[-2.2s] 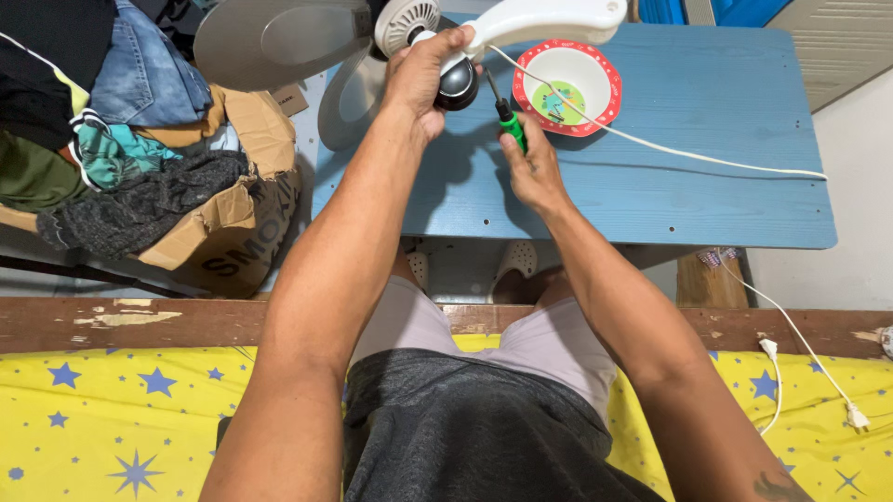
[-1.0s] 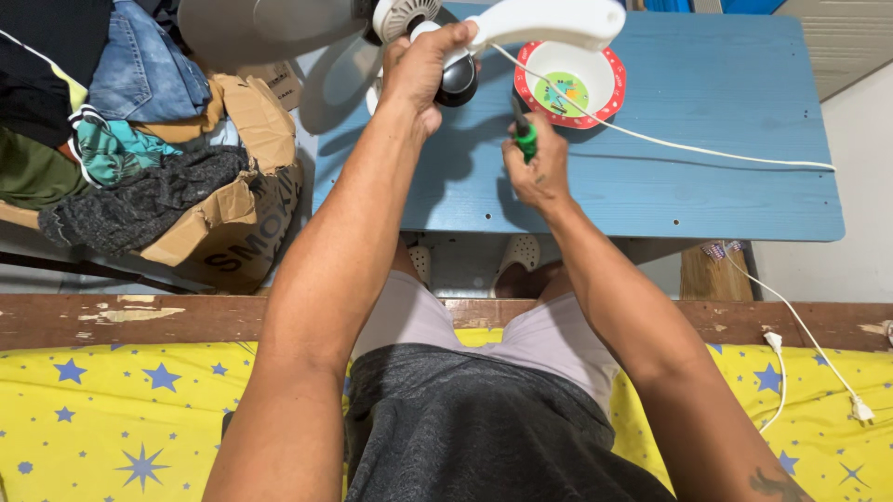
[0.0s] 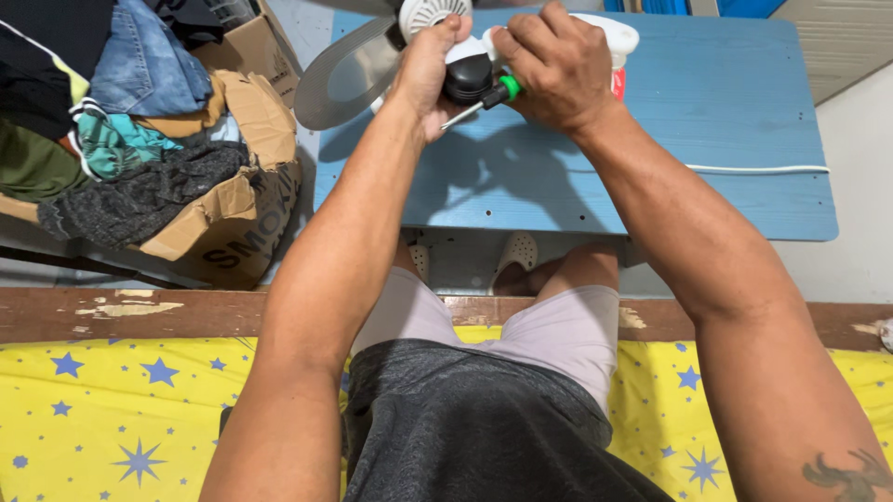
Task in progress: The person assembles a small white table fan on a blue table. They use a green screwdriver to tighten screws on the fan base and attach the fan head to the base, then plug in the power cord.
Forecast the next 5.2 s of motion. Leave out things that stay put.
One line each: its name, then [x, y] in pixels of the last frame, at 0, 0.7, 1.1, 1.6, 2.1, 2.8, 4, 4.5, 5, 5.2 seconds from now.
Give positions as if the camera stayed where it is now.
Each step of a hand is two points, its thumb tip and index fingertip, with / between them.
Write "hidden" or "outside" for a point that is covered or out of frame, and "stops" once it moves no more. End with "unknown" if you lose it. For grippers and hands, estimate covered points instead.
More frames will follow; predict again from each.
white fan head with grey blades and curved arm: [449, 35] [449, 32] [451, 45] [471, 48] [481, 61] [493, 63] [503, 61] [512, 78] [499, 73] [495, 71]
green-handled screwdriver: [507, 89] [548, 25] [545, 41] [534, 66] [542, 80] [549, 86] [579, 81] [574, 89] [559, 94] [558, 102]
left hand: [458, 19]/[478, 32] [473, 19]/[494, 5] [483, 40]/[511, 38] [486, 61]/[489, 79] [497, 80]/[508, 85] [509, 84]/[515, 95] [522, 81]/[526, 92] [527, 108]/[526, 120] [514, 102]/[512, 108] [506, 101]/[505, 101]
right hand: [506, 69]/[500, 37] [500, 29]/[519, 35] [498, 47]/[506, 48] [498, 66]/[495, 78] [507, 83]/[500, 87] [517, 90]/[518, 101] [602, 103]/[596, 79] [603, 102]/[599, 73] [590, 111]/[591, 98] [574, 117]/[585, 100]

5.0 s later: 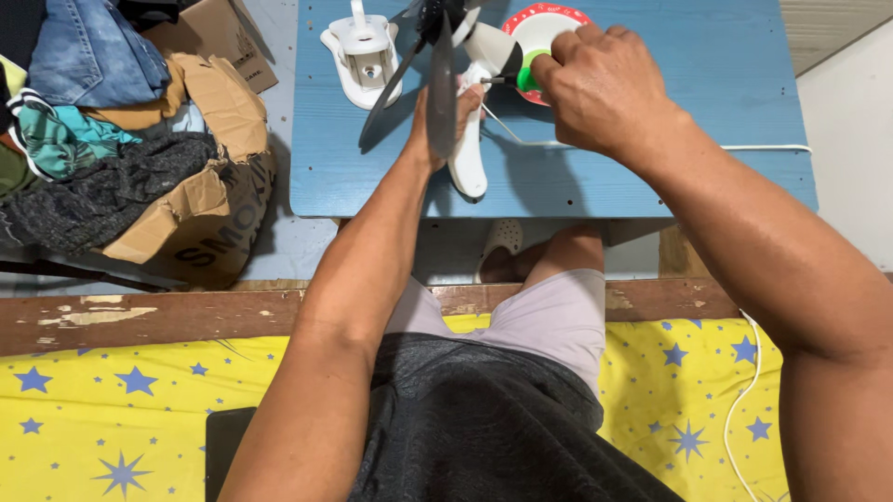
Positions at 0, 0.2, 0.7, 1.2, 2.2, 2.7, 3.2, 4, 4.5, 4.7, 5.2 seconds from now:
green-handled screwdriver: [526, 79] [525, 87] [514, 88] [510, 85] stops
left hand: [482, 89]/[481, 95] [474, 88]/[473, 88] [472, 90]/[468, 84] stops
right hand: [558, 96]/[558, 83] [542, 102]/[552, 85] [542, 100]/[537, 69] [543, 95]/[536, 79] [525, 90]/[538, 62] [543, 86]/[537, 67] [517, 89]/[538, 74] [522, 93]/[540, 71] [529, 97]/[539, 63] [532, 87]/[544, 69] [520, 89]/[545, 69]

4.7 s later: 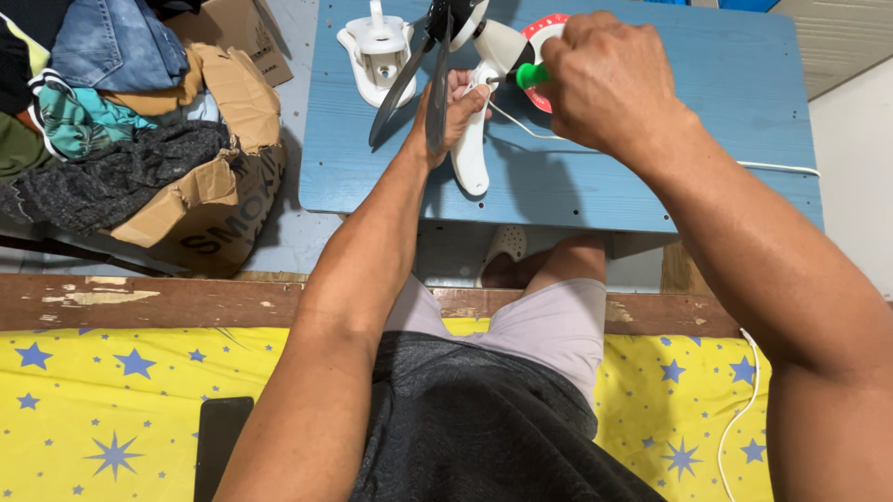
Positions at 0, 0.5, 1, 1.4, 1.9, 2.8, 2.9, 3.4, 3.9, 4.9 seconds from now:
right hand: [556, 87]/[569, 70] [543, 89]/[570, 70] [547, 94]/[561, 59] [551, 90]/[566, 61] [560, 80]/[569, 58] [551, 92]/[549, 78] [535, 93]/[545, 73] [552, 86]/[552, 75] [555, 87]/[564, 68] [535, 78]/[562, 72]

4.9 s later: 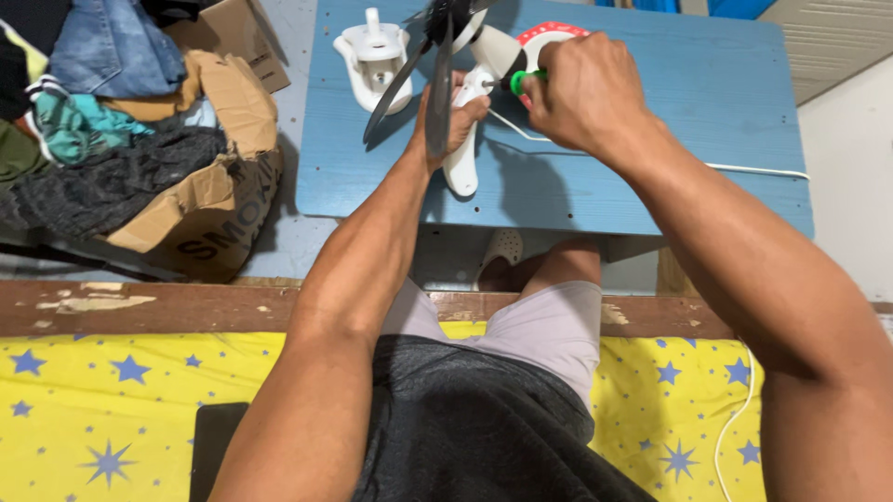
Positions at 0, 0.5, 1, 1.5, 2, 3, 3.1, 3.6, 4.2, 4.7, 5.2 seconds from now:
white fan head with grey blades and curved arm: [470, 56] [466, 55] [463, 46] [461, 46] [471, 40] [470, 37] [467, 42] [468, 49] [462, 41] [434, 33] [414, 35]
green-handled screwdriver: [520, 84] [520, 87] [516, 82] [518, 79] [518, 76] [522, 73] [520, 77] [521, 86] [522, 87] [544, 138] [513, 148]
left hand: [488, 101]/[479, 89] [486, 99]/[478, 88] [483, 90]/[477, 78] [482, 90]/[476, 76] [491, 86]/[486, 71] [486, 84]/[481, 70] [482, 92]/[478, 75] [483, 98]/[479, 82] [483, 84]/[479, 72] [466, 56]/[450, 28] [447, 61]/[435, 25]
right hand: [529, 84]/[555, 78] [541, 105]/[544, 92] [556, 95]/[542, 78] [532, 82]/[555, 68] [536, 90]/[552, 75] [533, 87]/[562, 81] [535, 83]/[566, 84] [533, 102]/[556, 86] [528, 102]/[554, 90] [569, 148]/[563, 146] [517, 172]/[519, 142]

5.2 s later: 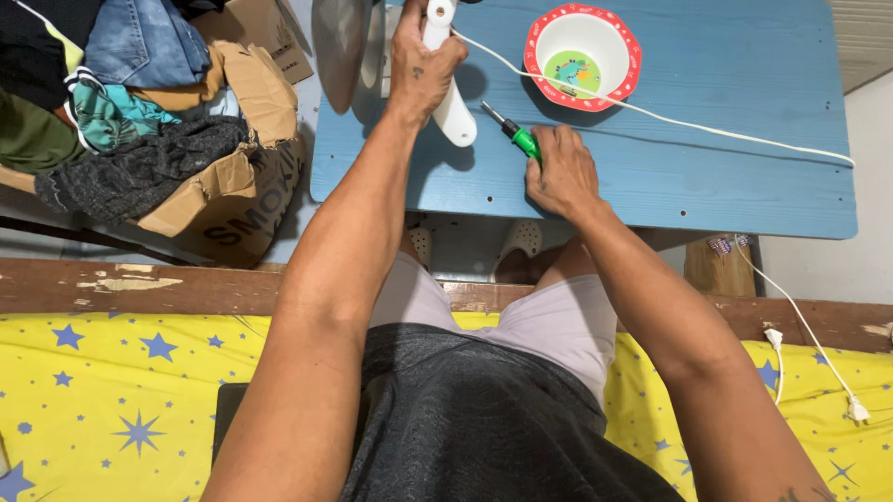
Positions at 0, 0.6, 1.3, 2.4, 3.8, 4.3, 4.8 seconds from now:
white fan head with grey blades and curved arm: [426, 20] [415, 23] [393, 9] [311, 11] [304, 8] [300, 7] [315, 6]
green-handled screwdriver: [523, 141] [529, 176] stops
white clip-on fan base: [384, 56] [384, 56] [384, 56] [384, 56] [362, 112] [364, 120] [408, 172]
left hand: [459, 47]/[448, 9] [460, 53]/[441, 8] [480, 39]/[461, 8] outside outside outside outside
right hand: [531, 165]/[534, 133] [472, 139]/[493, 91] [471, 99]/[494, 59] [491, 101]/[483, 68] [470, 140]/[463, 121] [417, 122]/[447, 88] [480, 141]/[480, 91]

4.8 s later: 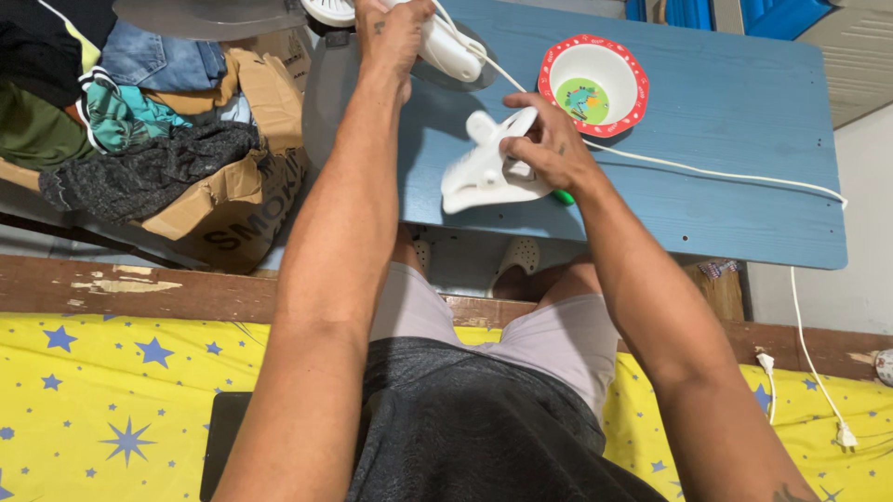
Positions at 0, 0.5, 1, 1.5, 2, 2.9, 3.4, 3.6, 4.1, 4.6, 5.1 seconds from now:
white fan head with grey blades and curved arm: [356, 17] [365, 10] [385, 12] [397, 12] [415, 21] [457, 20] [463, 17] [460, 18] [462, 21] [451, 19] [443, 13]
white clip-on fan base: [493, 167] [524, 143] [512, 148] [503, 149] [500, 140] [497, 142] [489, 133] [480, 132] [478, 126] [474, 128] [493, 105]
left hand: [430, 7]/outside [441, 19]/outside [454, 13]/outside [470, 31]/outside [491, 48]/outside [490, 88]/[470, 7] [488, 87]/[459, 10] [483, 88]/[452, 9] [480, 79]/outside [476, 87]/[453, 32] [473, 64]/[450, 24]
right hand: [508, 150]/[508, 103] [543, 115]/[558, 44] [509, 128]/[536, 51] [500, 126]/[525, 76] [517, 107]/[523, 79] [517, 111]/[508, 86] [522, 96]/[506, 78] [513, 96]/[510, 75] [499, 86]/[501, 101] [495, 91]/[514, 96] [526, 71]/[529, 71]

